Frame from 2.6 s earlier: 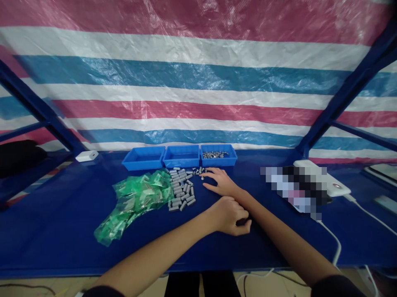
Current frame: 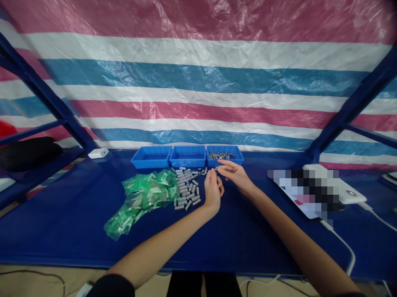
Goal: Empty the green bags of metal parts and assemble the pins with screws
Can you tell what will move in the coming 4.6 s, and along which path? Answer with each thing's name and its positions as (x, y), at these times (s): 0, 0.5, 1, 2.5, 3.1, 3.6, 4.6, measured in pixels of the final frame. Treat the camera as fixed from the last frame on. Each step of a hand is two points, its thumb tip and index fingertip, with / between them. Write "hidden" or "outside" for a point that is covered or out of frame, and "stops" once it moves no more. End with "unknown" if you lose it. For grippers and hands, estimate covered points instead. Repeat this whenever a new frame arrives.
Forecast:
small silver screw: hidden hidden hidden (210, 180) (217, 170) (215, 172) (228, 164)
left hand: (214, 169)/(218, 179) (215, 169)/(216, 179) (217, 169)/(218, 180) (250, 205)/(243, 221) (213, 169)/(218, 187) (213, 169)/(217, 182) (241, 187)/(238, 201)
right hand: (218, 170)/(216, 162) (217, 174)/(215, 167) (218, 170)/(216, 166) (212, 185)/(209, 183) (220, 169)/(219, 169) (218, 173)/(216, 172) (227, 163)/(226, 162)

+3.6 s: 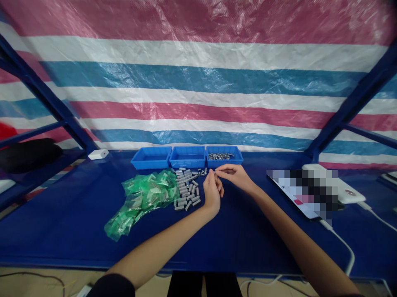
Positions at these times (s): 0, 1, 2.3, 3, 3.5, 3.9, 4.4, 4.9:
small silver screw: (215, 172) (227, 164) hidden hidden hidden hidden hidden hidden
left hand: (212, 169)/(216, 182) (240, 187)/(238, 201) (233, 182)/(232, 195) (220, 175)/(221, 187) (222, 176)/(224, 185) (222, 172)/(222, 181) (223, 175)/(221, 181) (216, 174)/(216, 180)
right hand: (217, 173)/(216, 172) (226, 163)/(226, 163) (220, 176)/(215, 175) (222, 175)/(221, 170) (227, 171)/(227, 165) (226, 174)/(224, 166) (225, 179)/(224, 169) (221, 181)/(220, 171)

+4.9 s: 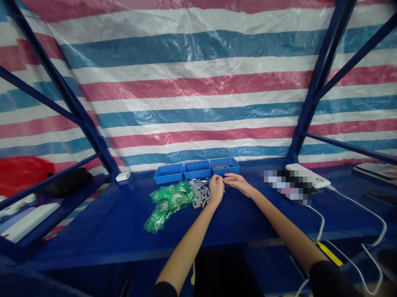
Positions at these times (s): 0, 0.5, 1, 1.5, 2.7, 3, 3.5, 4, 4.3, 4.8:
small silver screw: (223, 177) (230, 172) (224, 170) hidden hidden hidden hidden hidden hidden hidden
left hand: (221, 176)/(222, 181) (217, 179)/(218, 179) (221, 184)/(223, 183) (222, 184)/(222, 185) (218, 177)/(216, 176) (215, 185)/(215, 184) (219, 185)/(219, 184) (220, 185)/(223, 187) (218, 173)/(218, 171) (216, 169)/(217, 170)
right hand: (226, 182)/(224, 175) (231, 173)/(230, 171) (224, 170)/(223, 172) (219, 172)/(218, 172) (220, 170)/(219, 171) (221, 168)/(221, 171) (222, 171)/(222, 169) (219, 175)/(218, 174) (219, 170)/(216, 173) (218, 172)/(215, 171)

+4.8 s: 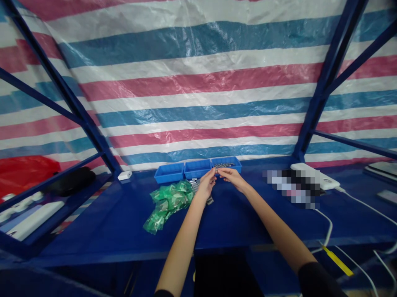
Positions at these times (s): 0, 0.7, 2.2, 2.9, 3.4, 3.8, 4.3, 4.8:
left hand: (216, 169)/(217, 169) (217, 169)/(218, 171) (217, 185)/(218, 186) (215, 170)/(217, 170) (209, 176)/(208, 177) (211, 182)/(210, 180) (215, 176)/(215, 176) (215, 170)/(216, 168)

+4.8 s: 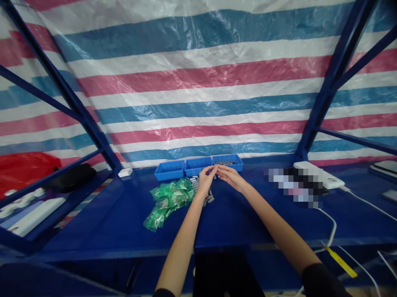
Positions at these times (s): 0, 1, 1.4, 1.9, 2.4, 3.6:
small silver screw: (217, 167) (220, 169) (225, 165) (225, 164) hidden hidden
small silver screw: hidden hidden hidden hidden (217, 169) (225, 165)
left hand: (216, 167)/(217, 166) (218, 173)/(219, 173) (215, 180)/(217, 178) (215, 181)/(217, 183) (217, 170)/(218, 168) (221, 182)/(222, 183)
right hand: (218, 170)/(215, 165) (219, 168)/(219, 169) (224, 165)/(223, 165) (226, 165)/(226, 160) (217, 172)/(213, 171) (225, 165)/(225, 163)

